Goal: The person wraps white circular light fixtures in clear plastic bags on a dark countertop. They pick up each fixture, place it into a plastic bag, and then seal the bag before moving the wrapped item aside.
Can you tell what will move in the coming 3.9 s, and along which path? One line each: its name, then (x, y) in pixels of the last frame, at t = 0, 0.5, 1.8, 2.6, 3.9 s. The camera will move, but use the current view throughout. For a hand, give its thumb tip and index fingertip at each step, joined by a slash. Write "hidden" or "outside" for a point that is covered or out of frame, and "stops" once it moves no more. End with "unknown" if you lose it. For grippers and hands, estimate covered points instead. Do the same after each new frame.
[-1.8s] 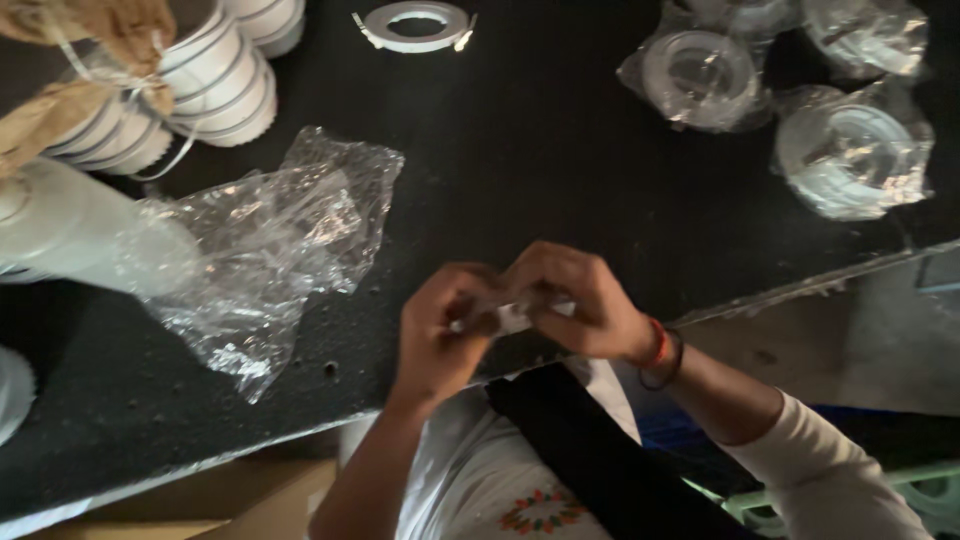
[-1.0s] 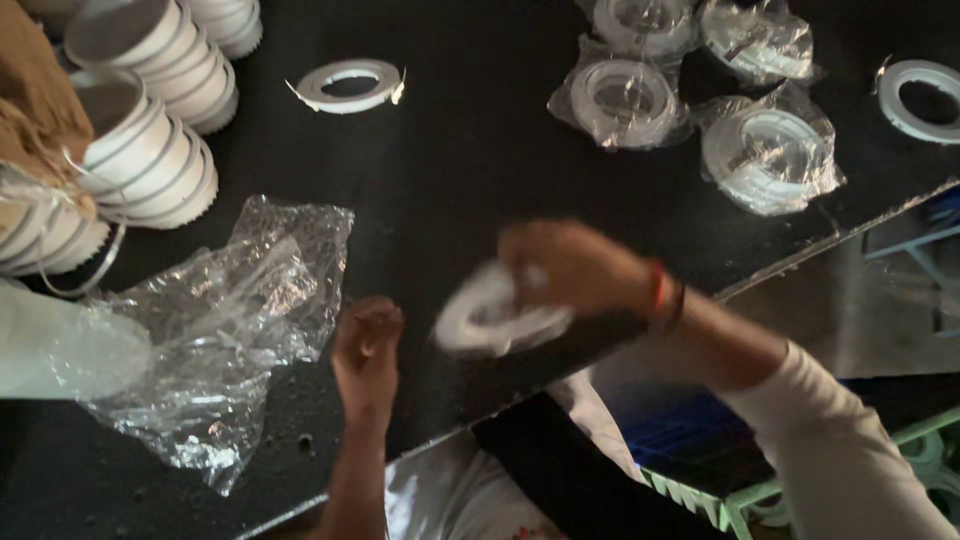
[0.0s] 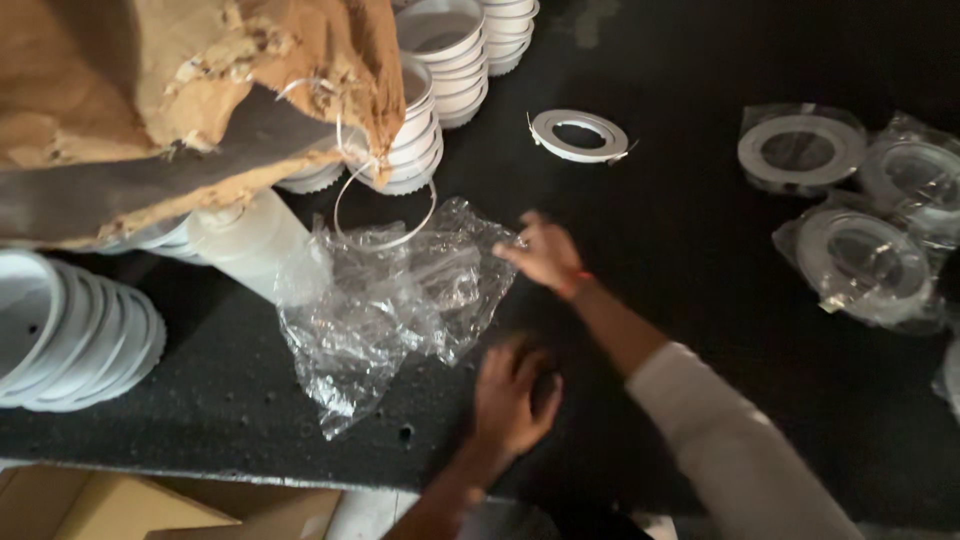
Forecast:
white ring fixture with spring clips: (579, 135) (579, 135) (726, 400) (640, 432) (647, 356)
clear plastic bag: (468, 262) (520, 265) (539, 303) (605, 327) (642, 341)
left hand: (552, 377)/(543, 347) (554, 315)/(529, 279) (601, 324)/(608, 320) (670, 380)/(670, 370) (629, 428)/(599, 368)
right hand: (509, 240)/(528, 223) (569, 342)/(568, 328) (802, 429)/(770, 419) (685, 450)/(656, 437) (692, 376)/(660, 343)

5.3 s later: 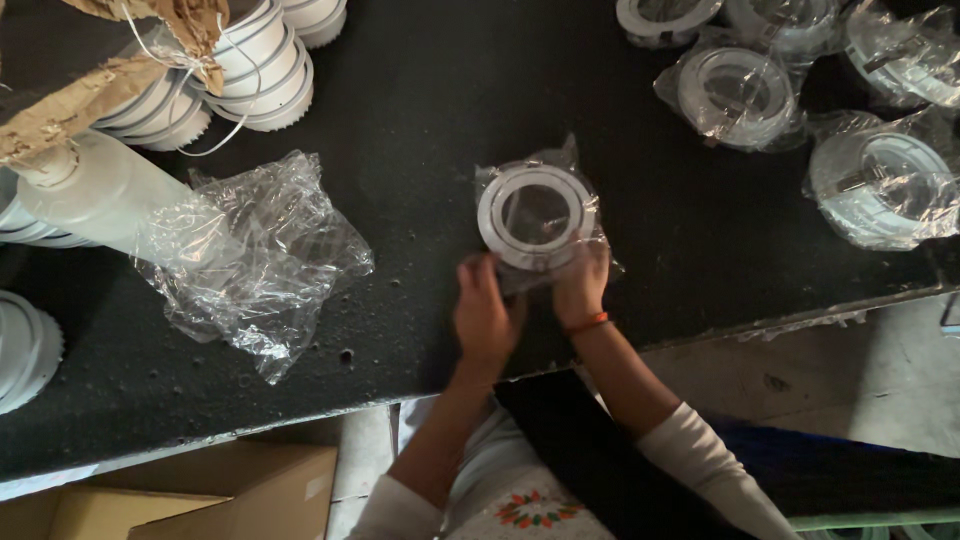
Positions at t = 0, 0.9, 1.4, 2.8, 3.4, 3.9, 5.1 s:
white ring fixture with spring clips: (535, 214) (528, 223) (551, 260) (558, 289) (555, 298) (550, 287) (552, 275)
clear plastic bag: (538, 218) (529, 235) (548, 257) (558, 292) (555, 298) (552, 286) (553, 270)
left hand: (514, 288)/(498, 263) (452, 324)/(452, 292) (571, 258)/(591, 232) (552, 294)/(576, 297) (570, 313)/(580, 281) (548, 299)/(546, 260) (530, 285)/(533, 280)
right hand: (575, 229)/(575, 217) (623, 324)/(638, 290) (586, 290)/(578, 258) (561, 301)/(579, 259) (560, 286)/(580, 252) (583, 308)/(567, 266) (578, 281)/(570, 241)

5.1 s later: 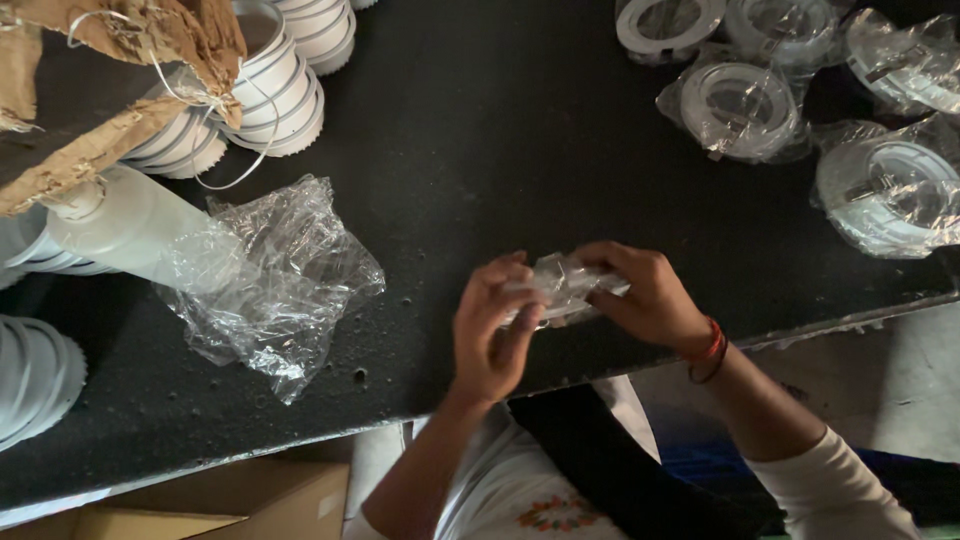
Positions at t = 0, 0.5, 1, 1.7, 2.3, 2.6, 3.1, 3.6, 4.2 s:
white ring fixture with spring clips: (561, 291) (574, 299) (554, 348) (534, 317) (552, 246) (589, 88) outside (642, 5) (648, 1)
clear plastic bag: (562, 287) (576, 296) (554, 344) (535, 315) (552, 249) (584, 90) outside (643, 0) (648, 1)
left hand: (540, 302)/(543, 297) (550, 312)/(554, 302) (537, 316)/(537, 286) (512, 316)/(530, 288) (510, 293)/(504, 268) (404, 316)/(398, 304) (446, 320)/(439, 306) (356, 278)/(350, 260) (417, 307)/(409, 304)
right hand: (587, 296)/(578, 257) (579, 305)/(576, 264) (563, 328)/(557, 297) (556, 306)/(554, 297) (570, 226)/(565, 194) (638, 69)/(627, 57) outside (614, 63)/(624, 9) (570, 280)/(575, 256)

